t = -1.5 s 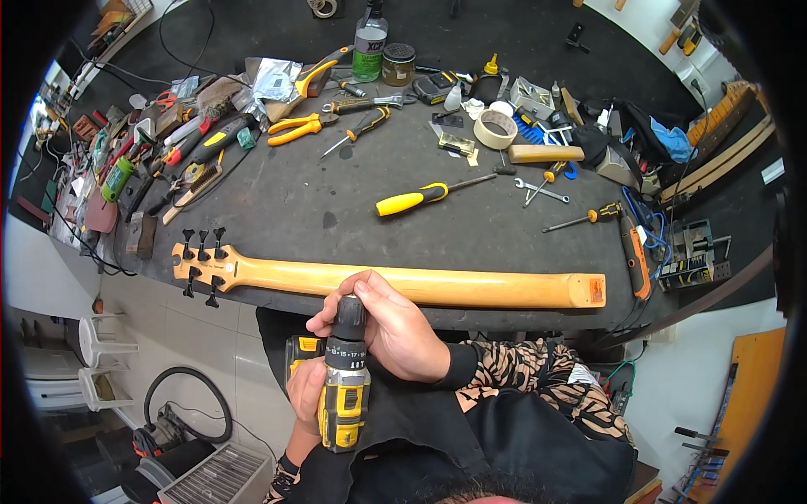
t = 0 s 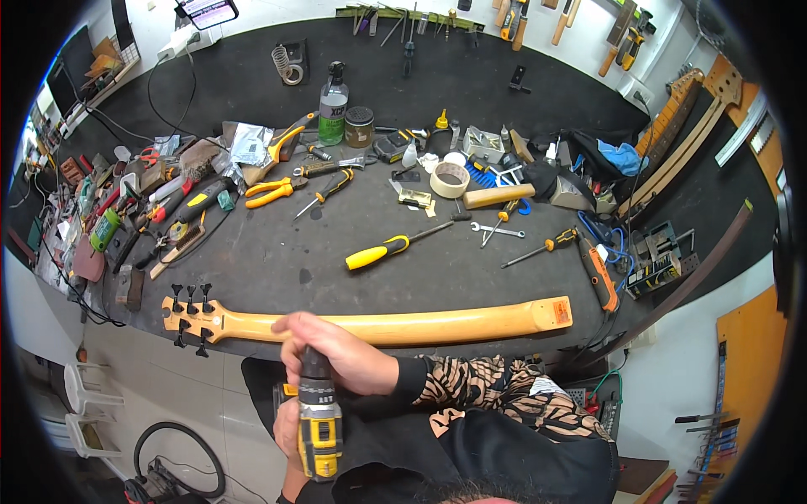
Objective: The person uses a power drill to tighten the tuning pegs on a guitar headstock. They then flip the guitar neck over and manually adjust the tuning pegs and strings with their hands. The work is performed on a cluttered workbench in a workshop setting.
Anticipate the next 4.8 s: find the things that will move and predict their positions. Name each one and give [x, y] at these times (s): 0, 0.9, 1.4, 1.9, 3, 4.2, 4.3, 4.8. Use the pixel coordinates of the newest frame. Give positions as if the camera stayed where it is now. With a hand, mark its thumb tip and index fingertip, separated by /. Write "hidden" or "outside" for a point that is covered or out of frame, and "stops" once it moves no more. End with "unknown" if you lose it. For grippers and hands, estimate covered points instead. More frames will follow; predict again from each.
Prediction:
yellow and black cordless drill: [315, 422] [155, 448] [142, 339] [139, 364] [149, 362] [143, 369] [143, 370] [144, 384]
wooden guitar neck with black tuning pegs: [372, 330] [326, 329] [312, 349] stops
left hand: [313, 411]/[287, 400] [148, 442]/[129, 409] [179, 352]/[162, 326] [212, 312]/[193, 292] [217, 317]/[197, 292] [202, 330]/[189, 307] [200, 331]/[188, 307] [193, 355]/[180, 328]
right hand: [292, 335]/[276, 336] [338, 341]/[335, 314] [241, 297]/[234, 289] [239, 296]/[238, 297] [243, 303]/[241, 296] [232, 302]/[231, 291] [233, 301]/[233, 290] [234, 316]/[230, 311]

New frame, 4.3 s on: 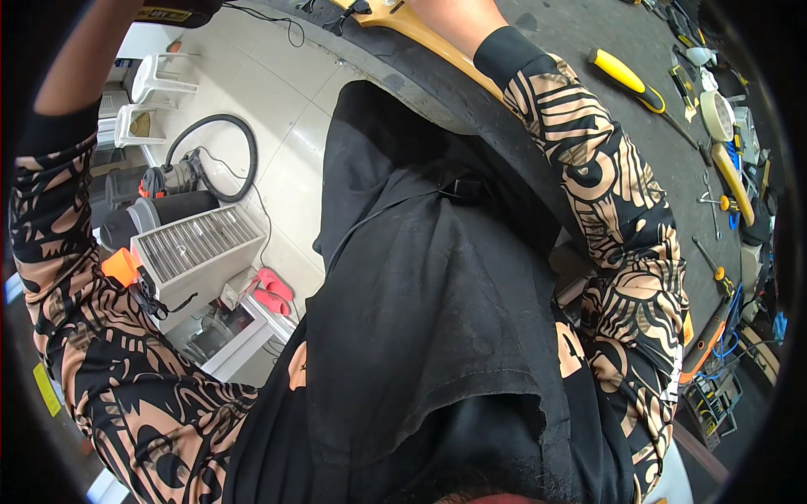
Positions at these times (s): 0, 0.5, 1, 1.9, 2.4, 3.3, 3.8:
yellow and black cordless drill: [174, 9] [161, 29] [168, 29] [186, 15] outside [186, 14] [189, 15]
left hand: outside outside outside outside outside [194, 30]/[198, 15] [206, 31]/[204, 17]
right hand: outside outside outside outside [356, 8]/outside [378, 15]/[391, 7] [605, 3]/[612, 6]

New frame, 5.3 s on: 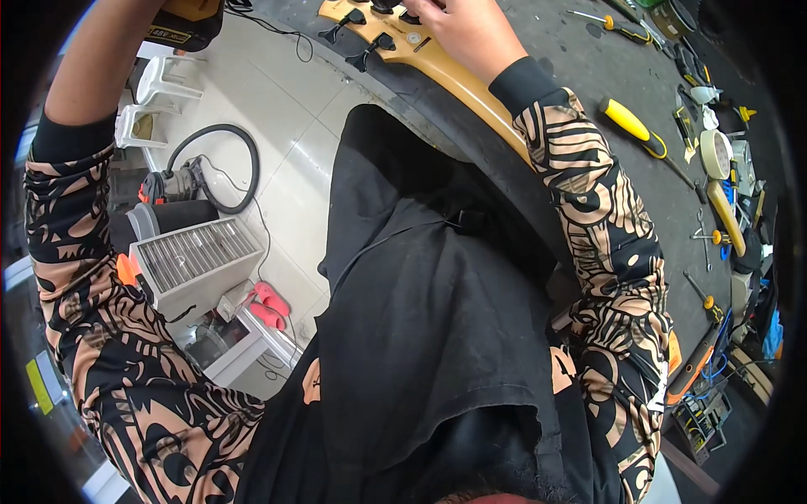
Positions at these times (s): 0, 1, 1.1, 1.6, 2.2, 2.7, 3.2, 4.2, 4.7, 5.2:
yellow and black cordless drill: [187, 18] [185, 27] [184, 27] [178, 32] [147, 46] [159, 48] [160, 47] [167, 5] outside outside
right hand: outside outside outside [394, 11]/[411, 5] outside outside outside outside outside outside

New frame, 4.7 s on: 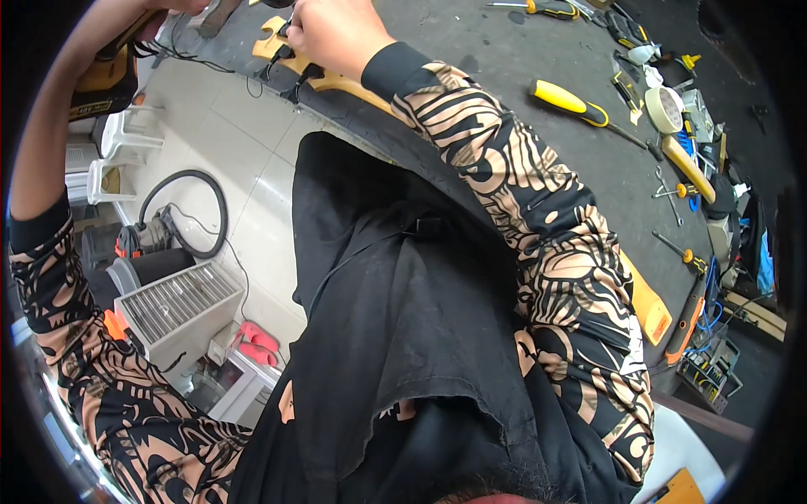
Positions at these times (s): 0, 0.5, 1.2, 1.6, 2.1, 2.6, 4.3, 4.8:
yellow and black cordless drill: [120, 50] [95, 74] [127, 66] [107, 99] [115, 126] [116, 129] hidden outside
left hand: [204, 4]/outside [151, 37]/[168, 4] [193, 46]/[200, 10] [196, 46]/[206, 16] [203, 56]/[213, 21] [209, 61]/[217, 22] unknown
right hand: [298, 27]/[308, 28] outside [597, 32]/[595, 36] [306, 39]/[303, 25] [303, 44]/[305, 43] [302, 43]/[306, 41] [323, 16]/[335, 15] [578, 67]/[577, 54]

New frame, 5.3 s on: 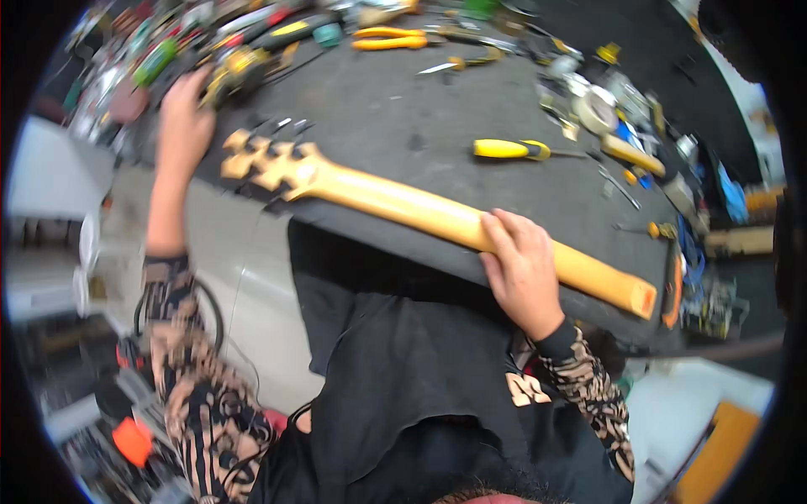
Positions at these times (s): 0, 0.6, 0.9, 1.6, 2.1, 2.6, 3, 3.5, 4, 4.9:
yellow and black cordless drill: [230, 79] [204, 99] stops
wooden guitar neck with black tuning pegs: [444, 219] [461, 220] [460, 227] [489, 233] [495, 215] [511, 223] [495, 206] [487, 204] [493, 211] [484, 208]
left hand: [196, 113]/[205, 74] [235, 181]/[236, 136] [233, 186]/[227, 146] [217, 186]/[232, 146] [209, 128]/[217, 110] [247, 126]/[251, 119] [285, 126]/[285, 117] [260, 147]/[263, 131] [315, 173]/[317, 155] [332, 187]/[326, 183]
right hand: [486, 256]/[486, 216] [507, 112]/[513, 111] [501, 102]/[506, 101] [524, 266]/[535, 225] [537, 247]/[553, 230] [538, 249]/[550, 230] [552, 240]/[563, 236] [530, 229]/[530, 204] [413, 276]/[398, 261] [413, 273]/[398, 259]

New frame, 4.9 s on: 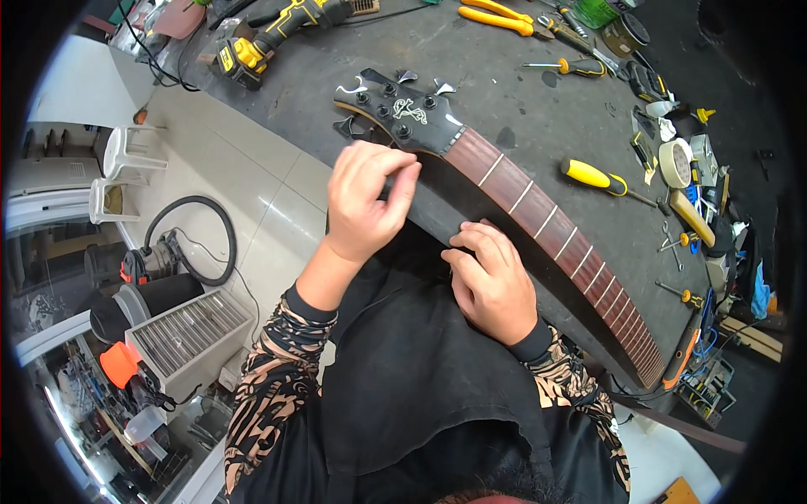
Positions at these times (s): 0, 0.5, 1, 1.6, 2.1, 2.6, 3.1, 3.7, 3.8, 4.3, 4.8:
wooden guitar neck with black tuning pegs: [555, 233] [555, 233] [555, 233] [549, 232] [547, 229] [546, 226] [554, 216] [555, 206] [556, 208] [554, 215] [540, 224]
left hand: [411, 162]/[409, 158] [437, 169]/[441, 153] [440, 183]/[441, 163] [456, 184]/[463, 132] [434, 175]/[439, 158] [425, 168]/[423, 149] [434, 132]/[445, 115] [441, 122]/[451, 105] [440, 124]/[450, 107] [435, 136]/[451, 119] [430, 156]/[435, 126]
right hand: [461, 271]/[453, 255] [460, 278]/[453, 257] [459, 279]/[451, 259] [457, 280]/[450, 258] [454, 274]/[450, 260] [454, 276]/[451, 261] [521, 209]/[529, 153] [526, 196]/[534, 148] [526, 198]/[534, 149] [532, 211]/[531, 154] [514, 223]/[521, 153]

